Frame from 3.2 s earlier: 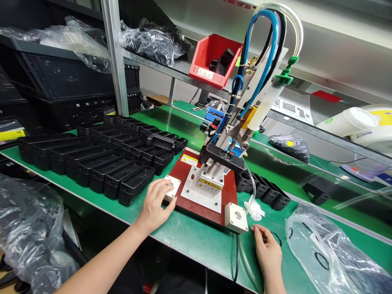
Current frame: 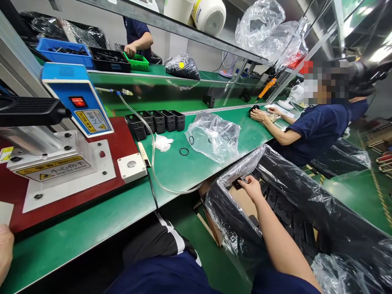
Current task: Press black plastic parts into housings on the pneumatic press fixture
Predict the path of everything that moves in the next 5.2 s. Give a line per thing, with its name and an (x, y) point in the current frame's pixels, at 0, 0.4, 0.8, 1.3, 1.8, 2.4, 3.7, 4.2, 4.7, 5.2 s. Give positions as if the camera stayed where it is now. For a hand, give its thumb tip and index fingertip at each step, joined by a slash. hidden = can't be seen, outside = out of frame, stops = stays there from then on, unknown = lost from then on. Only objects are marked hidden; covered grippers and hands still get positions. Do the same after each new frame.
black plastic housing: (239, 183) (222, 168) (42, 279) outside outside outside outside outside outside outside
right hand: (238, 179)/(246, 183) (219, 175)/(224, 179) (30, 288)/outside outside outside outside (0, 69)/outside (127, 100)/(119, 98) (166, 151)/(160, 151) (169, 159)/(164, 158)

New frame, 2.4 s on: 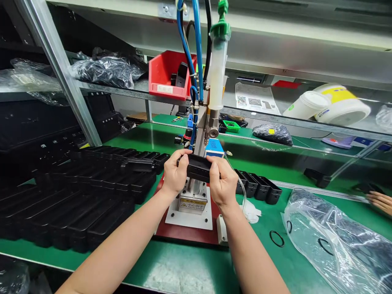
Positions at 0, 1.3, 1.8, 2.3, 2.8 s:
left hand: (185, 156)/(191, 154) (184, 152)/(190, 155) (196, 170)/(191, 157) (191, 170)/(183, 159) (192, 163)/(183, 154)
right hand: (215, 163)/(204, 160) (219, 164)/(210, 161) (266, 191)/(253, 182) (271, 242)/(261, 235) (272, 253)/(262, 245)

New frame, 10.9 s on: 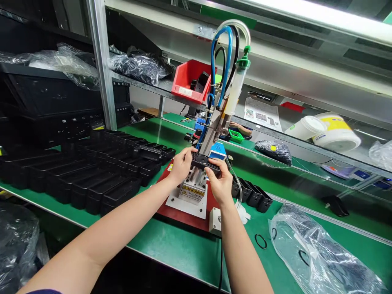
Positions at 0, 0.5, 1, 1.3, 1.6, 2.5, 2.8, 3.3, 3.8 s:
left hand: (190, 150)/(198, 152) (192, 154)/(198, 155) (149, 208)/(153, 199) (147, 205)/(151, 198) (147, 205)/(151, 200) (148, 205)/(151, 201) (148, 205)/(152, 201) (150, 209)/(156, 201) (153, 208)/(156, 196)
right hand: (207, 167)/(209, 161) (209, 169)/(210, 164) (256, 245)/(257, 245) (255, 244)/(257, 246) (257, 244)/(253, 244) (205, 165)/(201, 164) (192, 173)/(198, 159) (202, 181)/(208, 163) (211, 231)/(219, 219)

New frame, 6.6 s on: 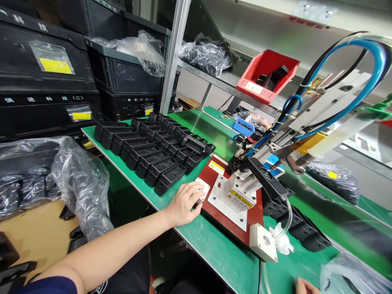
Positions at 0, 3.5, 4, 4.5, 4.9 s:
left hand: (200, 202)/(206, 196) (201, 202)/(208, 196) (200, 202)/(207, 196) (201, 205)/(207, 197) (203, 212)/(209, 207)

